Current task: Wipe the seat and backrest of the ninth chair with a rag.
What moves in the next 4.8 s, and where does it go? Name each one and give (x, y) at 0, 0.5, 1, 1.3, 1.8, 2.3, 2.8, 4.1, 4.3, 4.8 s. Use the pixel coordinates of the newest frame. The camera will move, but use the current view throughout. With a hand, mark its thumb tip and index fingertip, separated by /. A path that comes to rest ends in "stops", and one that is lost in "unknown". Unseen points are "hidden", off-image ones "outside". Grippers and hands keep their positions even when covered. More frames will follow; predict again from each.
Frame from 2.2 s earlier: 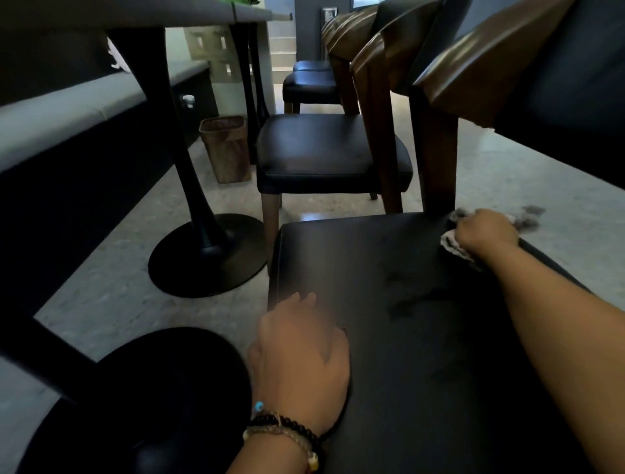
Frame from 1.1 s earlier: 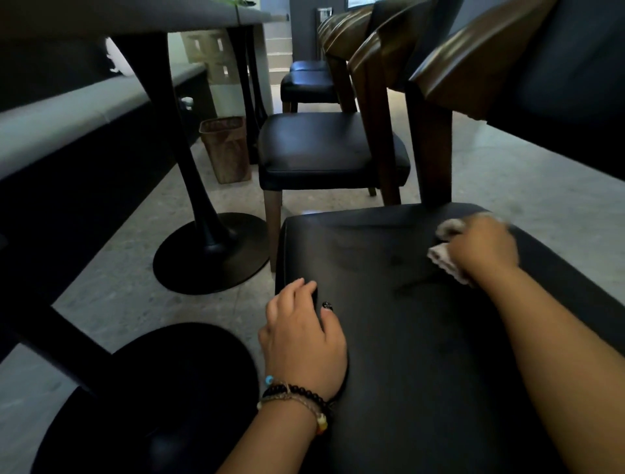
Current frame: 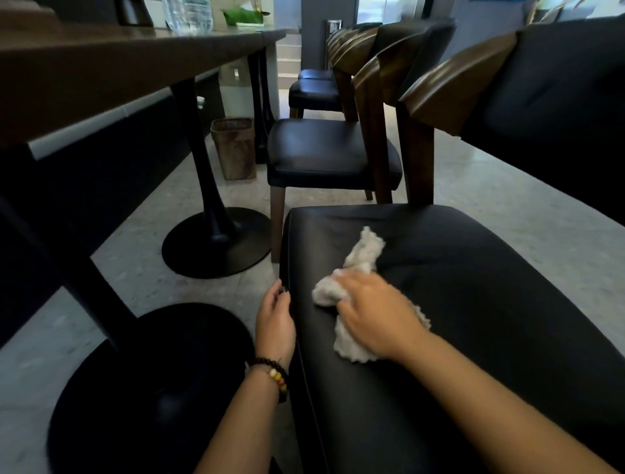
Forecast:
light gray rag: (357, 293) (347, 257) (326, 253) (365, 361) (474, 334) (539, 346) (393, 268) (224, 214) (269, 239) (276, 217)
left hand: (286, 294)/(283, 280) (289, 317)/(282, 299) (286, 321)/(283, 303) (290, 297)/(283, 286) (326, 294)/(300, 308) (323, 294)/(307, 308) (320, 293)/(301, 304) (240, 223)/(227, 215) (279, 239)/(269, 233) (286, 218)/(287, 220)
right hand: (342, 300)/(325, 284) (329, 249)/(320, 248) (309, 257)/(308, 251) (348, 387)/(328, 351) (443, 330)/(424, 320) (541, 319)/(551, 325) (365, 276)/(356, 266) (306, 280)/(311, 262) (309, 280)/(312, 264) (309, 283)/(313, 271)

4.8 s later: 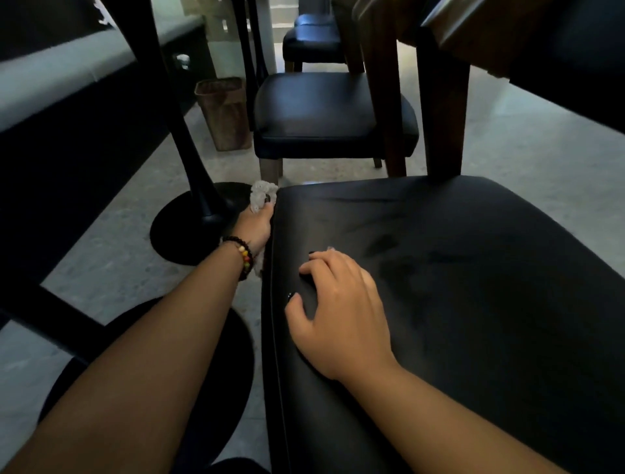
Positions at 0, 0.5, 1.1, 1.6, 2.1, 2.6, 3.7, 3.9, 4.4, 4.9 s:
light gray rag: (262, 200) (249, 302) (246, 390) (250, 240) (300, 186) (316, 215) (432, 191) (361, 198) (369, 192) (342, 201)
left hand: (273, 201)/(276, 202) (258, 306)/(274, 292) (259, 387)/(277, 369) (243, 216)/(239, 225) (319, 200)/(324, 186) (293, 252)/(260, 216) (292, 269)/(271, 246) (292, 269)/(273, 246) (289, 268)/(272, 248) (282, 266)/(269, 249)
right hand: (297, 299)/(304, 279) (299, 284)/(304, 275) (309, 284)/(304, 291) (305, 288)/(310, 293) (312, 287)/(309, 286) (388, 247)/(407, 224) (438, 189)/(458, 182) (376, 188)/(383, 193) (377, 191)/(384, 180) (343, 208)/(353, 193)

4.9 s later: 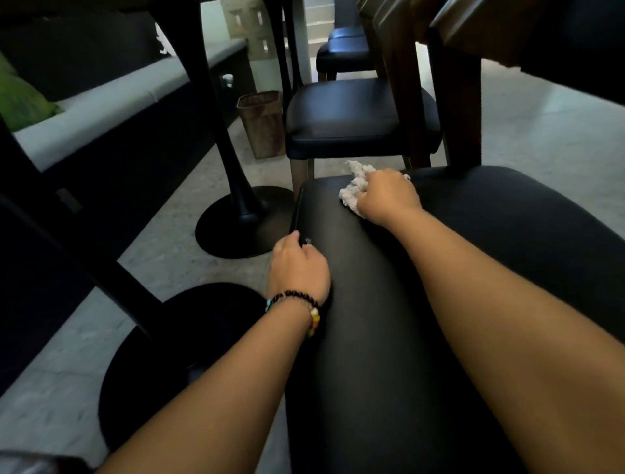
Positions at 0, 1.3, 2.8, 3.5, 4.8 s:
light gray rag: (358, 189) outside outside (567, 402) (400, 287)
left hand: (301, 241)/(291, 229) (329, 341)/(343, 364) (325, 339)/(337, 352) (323, 341)/(339, 353) (303, 281)/(286, 289)
right hand: (358, 194)/(369, 182) outside/(442, 468) outside (588, 411)/(584, 400) (376, 301)/(396, 256)

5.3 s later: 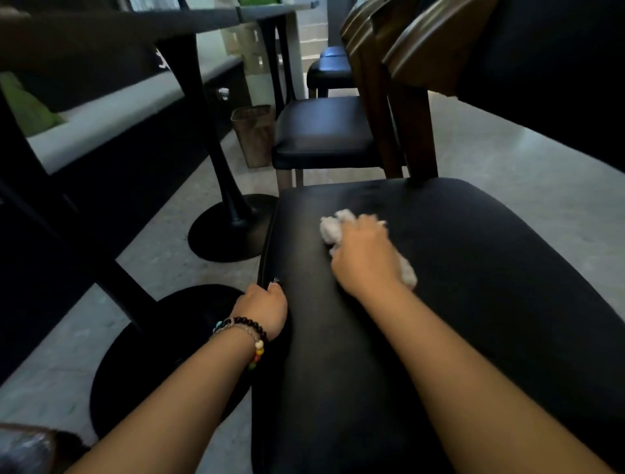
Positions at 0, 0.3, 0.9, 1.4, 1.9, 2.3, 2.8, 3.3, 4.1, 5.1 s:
light gray rag: (350, 239) (344, 212) (358, 176) (291, 194) (298, 188) (319, 209) (356, 228) (403, 226) (382, 223) (229, 394)
left hand: (271, 277)/(255, 289) (295, 252)/(270, 256) (294, 222)/(268, 221) (296, 224)/(268, 217) (293, 225)/(269, 222) (282, 229)/(268, 224) (307, 250)/(283, 229) (327, 243)/(292, 226) (294, 271)/(266, 264) (169, 411)/(230, 384)
right hand: (335, 246)/(345, 219) (345, 202)/(348, 183) (358, 173)/(372, 171) (291, 186)/(295, 198) (299, 192)/(313, 192) (320, 214)/(327, 203) (367, 247)/(363, 223) (399, 233)/(418, 226) (376, 229)/(396, 213) (237, 413)/(224, 382)

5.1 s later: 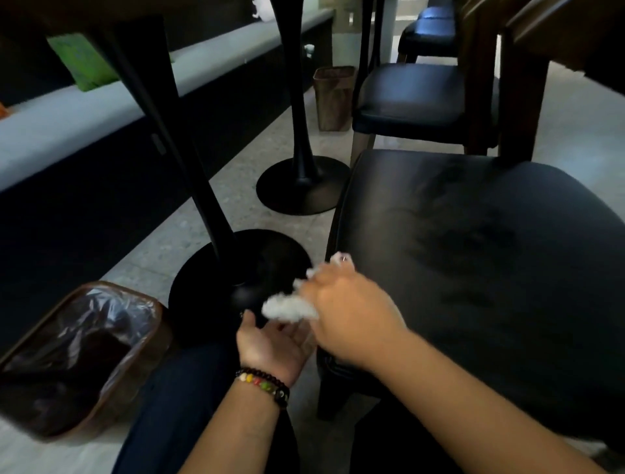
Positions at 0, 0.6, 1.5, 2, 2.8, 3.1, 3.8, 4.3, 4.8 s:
light gray rag: (305, 298) (335, 310) (410, 237) (411, 242) outside outside hidden outside outside
left hand: (250, 305)/(294, 301) (297, 233)/(306, 233) (374, 229)/(357, 200) (370, 219)/(346, 189) unknown
right hand: (310, 312)/(300, 290) (311, 332)/(306, 315) (411, 250)/(421, 229) (407, 263)/(428, 241) outside outside unknown

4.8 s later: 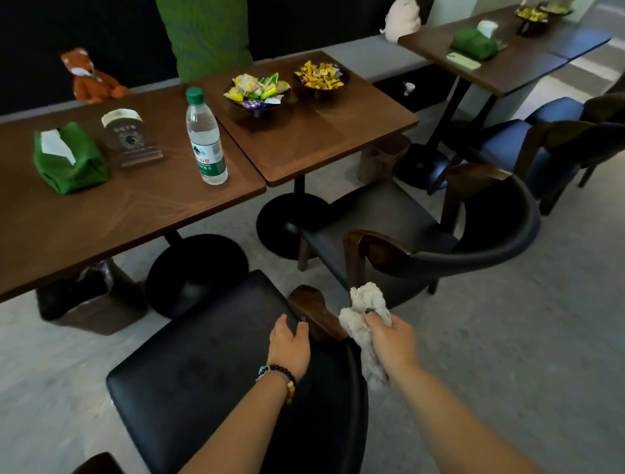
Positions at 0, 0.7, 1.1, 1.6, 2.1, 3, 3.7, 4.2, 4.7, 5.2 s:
light gray rag: (365, 324) (342, 337) (333, 327) (320, 309) (312, 301) (249, 234) (235, 279) (248, 276) (193, 292) (176, 311)
black padded chair with wooden frame: (239, 391) (239, 391) (226, 398) (219, 371) (216, 360) (218, 353) stops
left hand: (301, 319)/(282, 311) (307, 348)/(315, 355) (305, 336)/(310, 364) (293, 315)/(286, 347) (288, 308)/(292, 333) (245, 235)/(246, 230) (187, 341)/(161, 329) (200, 360)/(163, 338) (201, 359)/(152, 342) (199, 359)/(152, 342)
right hand: (367, 314)/(361, 324) (334, 346)/(333, 335) (326, 335)/(328, 327) (308, 309)/(312, 303) (301, 296)/(305, 293) (261, 259)/(250, 213) (219, 283)/(225, 266) (240, 290)/(236, 274) (204, 300)/(188, 293) (194, 322)/(176, 302)

